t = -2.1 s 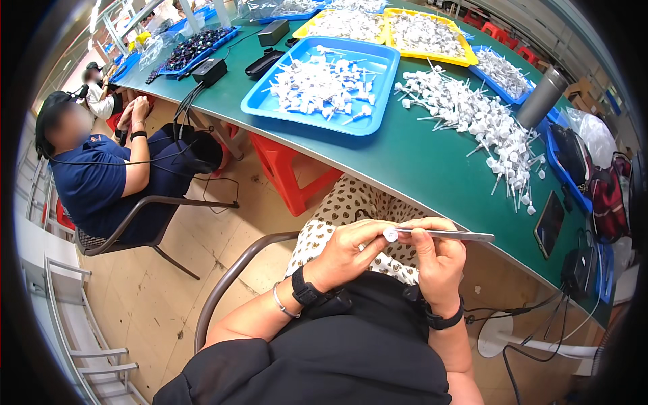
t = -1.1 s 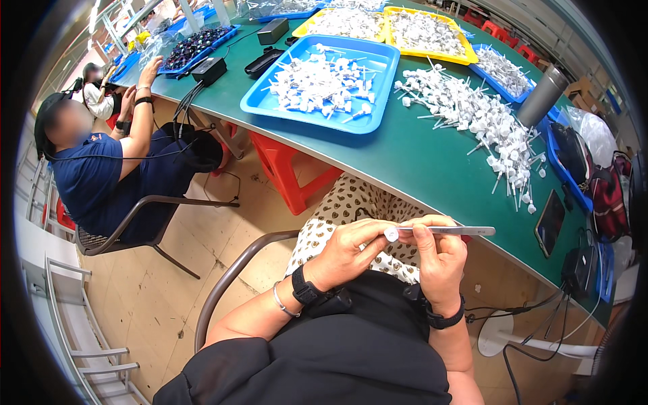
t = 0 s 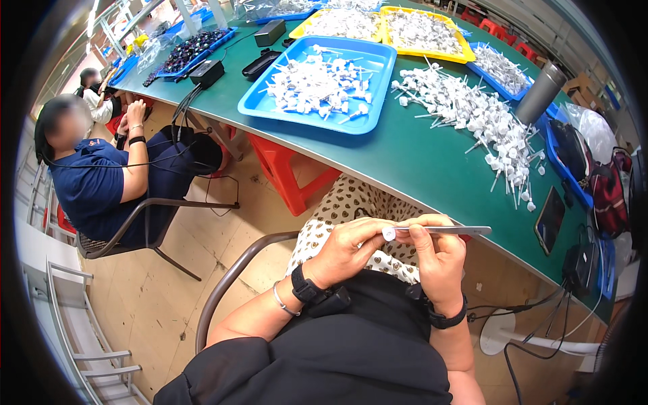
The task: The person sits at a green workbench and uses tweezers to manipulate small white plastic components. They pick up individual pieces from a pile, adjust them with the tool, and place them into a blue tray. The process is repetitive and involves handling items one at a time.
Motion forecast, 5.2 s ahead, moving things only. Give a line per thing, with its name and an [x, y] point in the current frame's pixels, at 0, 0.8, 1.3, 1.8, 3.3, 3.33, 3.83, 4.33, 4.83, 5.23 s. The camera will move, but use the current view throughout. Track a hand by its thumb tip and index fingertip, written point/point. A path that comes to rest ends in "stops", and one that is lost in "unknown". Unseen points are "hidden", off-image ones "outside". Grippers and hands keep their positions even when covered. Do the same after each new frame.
metal tweezers: [444, 230] [444, 231] [444, 232] [438, 236] [441, 233] [441, 233] [428, 244] [449, 229] [443, 233] [459, 231]
left hand: [385, 239]/[395, 227] [387, 237]/[393, 227] [387, 238]/[394, 228] [387, 239]/[394, 230] [386, 239]/[396, 228] [387, 239]/[396, 228] [386, 243]/[394, 233] [387, 237]/[398, 231] [384, 241]/[393, 230] [380, 222]/[389, 215]
right hand: [412, 227]/[408, 225] [410, 227]/[407, 225] [411, 226]/[406, 226] [405, 230]/[402, 230] [406, 229]/[405, 227] [406, 230]/[405, 227] [397, 238]/[399, 233] [420, 225]/[416, 219] [410, 229]/[406, 226] [433, 224]/[431, 217]

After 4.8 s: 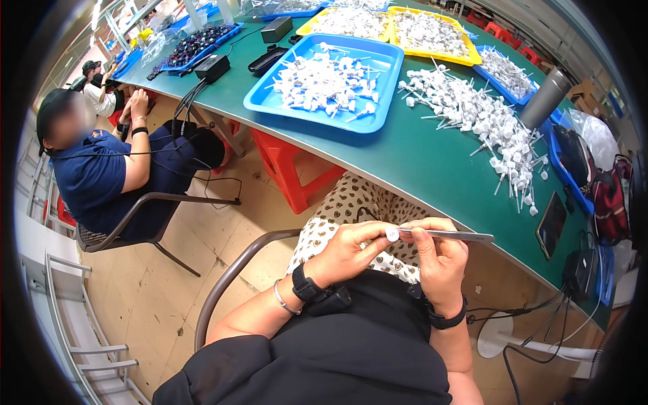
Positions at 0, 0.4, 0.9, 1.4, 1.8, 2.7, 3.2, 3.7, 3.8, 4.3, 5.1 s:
metal tweezers: [448, 235] [463, 233] [500, 227] [507, 228] [487, 228] [457, 236] stops
white plastic stemmed component: [392, 234] [390, 221] hidden hidden hidden hidden hidden hidden hidden hidden hidden
white plastic stemmed component: [410, 101] [410, 101] [410, 101] [421, 116] [417, 203] [401, 228] stops
left hand: [388, 241]/[397, 231] [384, 222]/[393, 215] [388, 92]/[402, 82] [420, 119]/[420, 113] [419, 214]/[417, 197] [400, 233]/[401, 227] stops
right hand: [414, 229]/[411, 226] [437, 225]/[436, 218] [481, 218]/[479, 210] [488, 218]/[484, 211] [469, 221]/[466, 213] [428, 227]/[424, 222] [430, 226]/[426, 222] [426, 228]/[421, 225] stops

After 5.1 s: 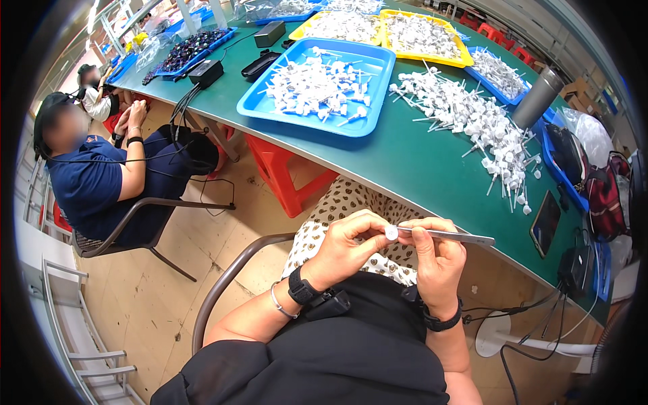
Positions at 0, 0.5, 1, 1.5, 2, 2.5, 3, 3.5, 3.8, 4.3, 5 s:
metal tweezers: [447, 235] [447, 234] [447, 234] [446, 234] [445, 233] [446, 237] [444, 237] [442, 238] [438, 242] [445, 239] [524, 229]
left hand: [391, 239]/[391, 233] [390, 239]/[391, 232] [389, 239]/[390, 232] [388, 239]/[389, 233] [390, 242]/[392, 235] [389, 239]/[391, 233] [389, 239]/[390, 233] [389, 240]/[390, 236] [389, 243]/[390, 238] [383, 239]/[386, 233] [330, 85]/[332, 63]
right hand: [416, 229]/[414, 225] [417, 228]/[415, 224] [417, 227]/[415, 224] [417, 228]/[414, 225] [413, 230]/[410, 231] [411, 231]/[410, 226] [411, 231]/[409, 226] [408, 232]/[408, 230] [402, 234]/[403, 232] [411, 235]/[413, 227] [513, 219]/[507, 209]

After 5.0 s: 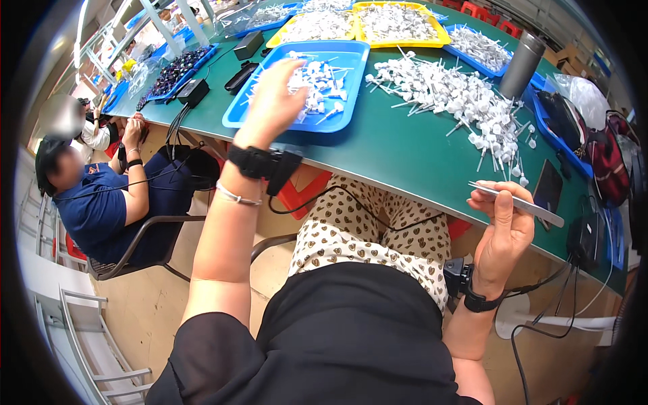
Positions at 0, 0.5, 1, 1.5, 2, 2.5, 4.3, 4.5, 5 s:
metal tweezers: [516, 202] [521, 200] [508, 196] [492, 203] [441, 216] [436, 222] [430, 227] stops
white plastic stemmed component: hidden hidden hidden [418, 163] [380, 211] [380, 219] [380, 224] [381, 227] [379, 220]
left hand: [307, 87]/[306, 66] [389, 87]/[389, 81] [407, 104]/[407, 93] [410, 146]/[430, 148] [381, 220]/[386, 205] [379, 222]/[383, 212] [381, 227]/[382, 219] stops
right hand: [502, 193]/[496, 183] [512, 191]/[500, 183] [495, 189]/[485, 181] [475, 195]/[469, 189] [414, 214]/[414, 205] [403, 218]/[402, 209] [397, 222]/[396, 218] stops

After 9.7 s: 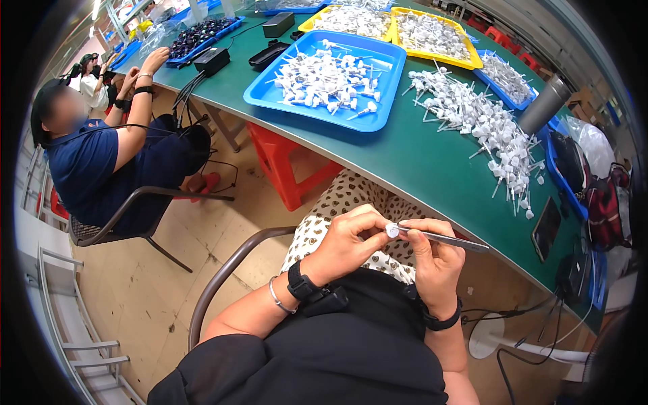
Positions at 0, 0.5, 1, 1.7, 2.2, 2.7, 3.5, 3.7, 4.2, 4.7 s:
metal tweezers: [444, 239] [443, 238] [445, 237] [445, 238] [427, 249] [450, 232] [460, 228] [460, 228] [517, 228] [574, 256]
white plastic stemmed component: [392, 230] [391, 230] [391, 230] [391, 233] [388, 238] [381, 221] [384, 189] [382, 189] hidden hidden
left hand: [389, 236]/[392, 229] [389, 236]/[391, 229] [389, 236]/[392, 231] [392, 237]/[392, 232] [388, 242]/[390, 236] [385, 229]/[391, 225] [380, 191]/[387, 204] [380, 188]/[388, 200] [334, 60]/[317, 51] [513, 186]/[524, 153]
right hand: [412, 232]/[412, 226] [410, 231]/[410, 224] [409, 230]/[410, 225] [409, 229]/[409, 226] [399, 238]/[400, 233] [423, 228]/[424, 218] [436, 222]/[435, 214] [439, 221]/[437, 214] [508, 219]/[501, 209] [576, 244]/[569, 231]

